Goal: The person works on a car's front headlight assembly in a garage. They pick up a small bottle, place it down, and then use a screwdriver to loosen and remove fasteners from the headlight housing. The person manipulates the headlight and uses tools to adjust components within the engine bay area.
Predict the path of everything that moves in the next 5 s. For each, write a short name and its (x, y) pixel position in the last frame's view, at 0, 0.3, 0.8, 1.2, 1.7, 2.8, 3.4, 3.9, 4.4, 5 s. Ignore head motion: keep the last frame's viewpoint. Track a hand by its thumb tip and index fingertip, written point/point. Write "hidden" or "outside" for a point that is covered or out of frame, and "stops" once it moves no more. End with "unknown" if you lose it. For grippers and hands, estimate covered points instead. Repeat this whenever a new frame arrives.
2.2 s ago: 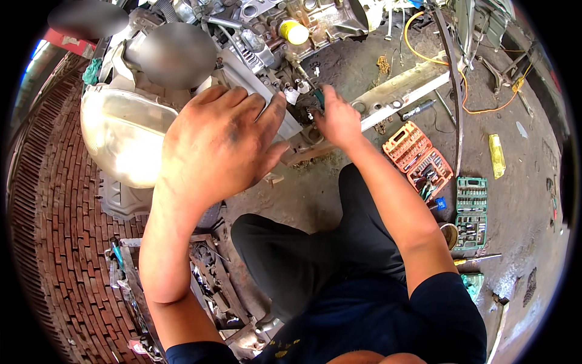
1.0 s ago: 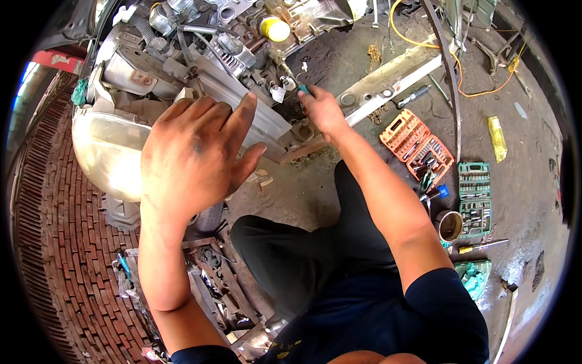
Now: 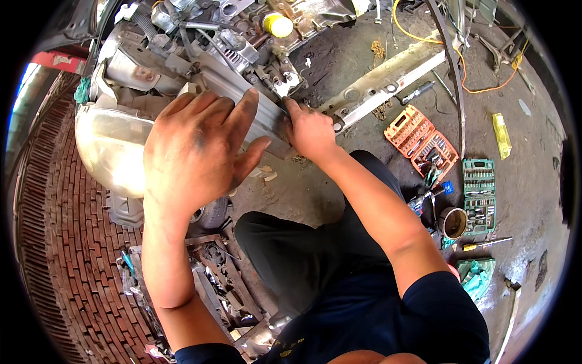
right hand: (284, 115)/(290, 103) (285, 109)/(293, 105) (283, 119)/(294, 117) (282, 114)/(295, 108) (285, 108)/(295, 117) (283, 109)/(289, 119) (291, 108)/(287, 122) (287, 110)/(294, 122) (294, 101)/(291, 117) (282, 111)/(294, 120)

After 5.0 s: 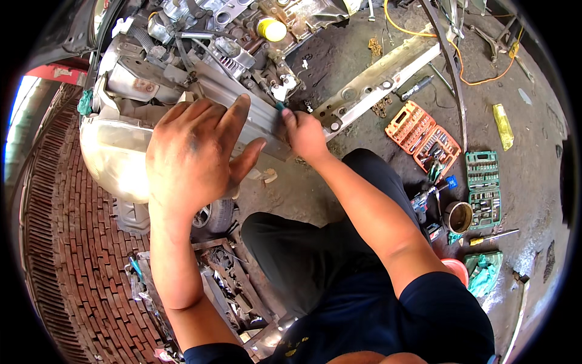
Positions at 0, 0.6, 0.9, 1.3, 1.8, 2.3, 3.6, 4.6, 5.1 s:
teal-handled ratchet wrench: (278, 105) (278, 105) (282, 104) (281, 104) (280, 106) (281, 102) (281, 102) (282, 102) (329, 102)
right hand: (282, 114)/(294, 122) (281, 117)/(295, 117) (291, 108)/(292, 122) (285, 110)/(292, 120) (286, 112)/(296, 119) (291, 104)/(288, 119) (284, 107)/(287, 104) (285, 106)/(289, 106) (336, 111)/(345, 106)

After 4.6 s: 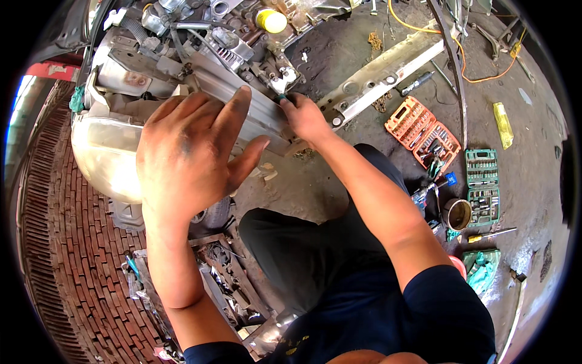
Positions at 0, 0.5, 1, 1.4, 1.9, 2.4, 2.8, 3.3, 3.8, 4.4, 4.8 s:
teal-handled ratchet wrench: (279, 96) (327, 96) (322, 92) (321, 93) (320, 92) (320, 94) (315, 97) stops
right hand: (282, 101)/(286, 101) (335, 106)/(344, 101) (330, 101)/(338, 96) (335, 105)/(333, 93) (334, 104)/(332, 92) (328, 101)/(330, 96) (315, 104)/(325, 96) (322, 104)/(330, 98) (325, 105)/(328, 98) (322, 107)/(331, 95) (328, 106)/(329, 102)

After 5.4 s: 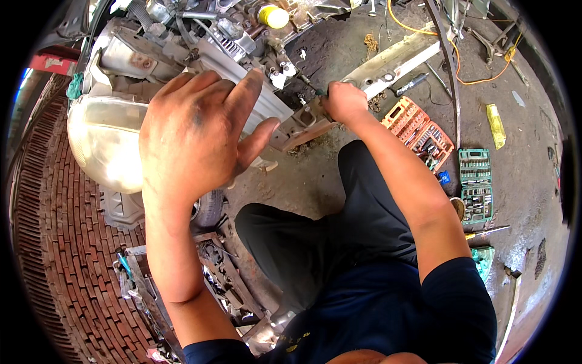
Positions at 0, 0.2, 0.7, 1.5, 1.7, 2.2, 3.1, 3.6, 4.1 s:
teal-handled ratchet wrench: (321, 93) (316, 92) (318, 91) (317, 92) (318, 91) (308, 83) (305, 82) (309, 80) (303, 97)
right hand: (323, 102)/(334, 95) (324, 103)/(333, 96) (327, 103)/(336, 96) (326, 102)/(335, 96) (325, 101)/(335, 97) (322, 101)/(322, 96) (319, 101)/(313, 91) (319, 106)/(317, 99) (311, 111)/(314, 98)

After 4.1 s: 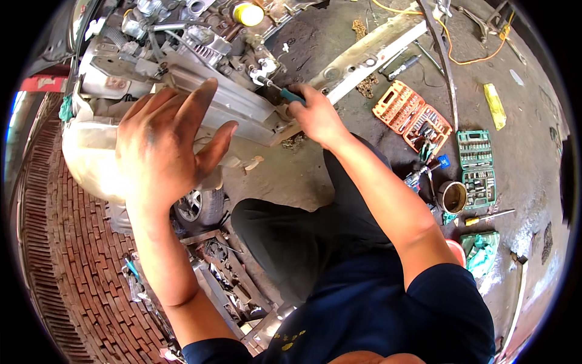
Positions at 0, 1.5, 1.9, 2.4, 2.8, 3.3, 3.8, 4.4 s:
teal-handled ratchet wrench: (283, 92) (283, 107) stops
right hand: (292, 106)/(296, 92) (293, 116)/(288, 117) (293, 116)/(287, 117) (296, 112)/(285, 119) (296, 114)/(283, 125) stops

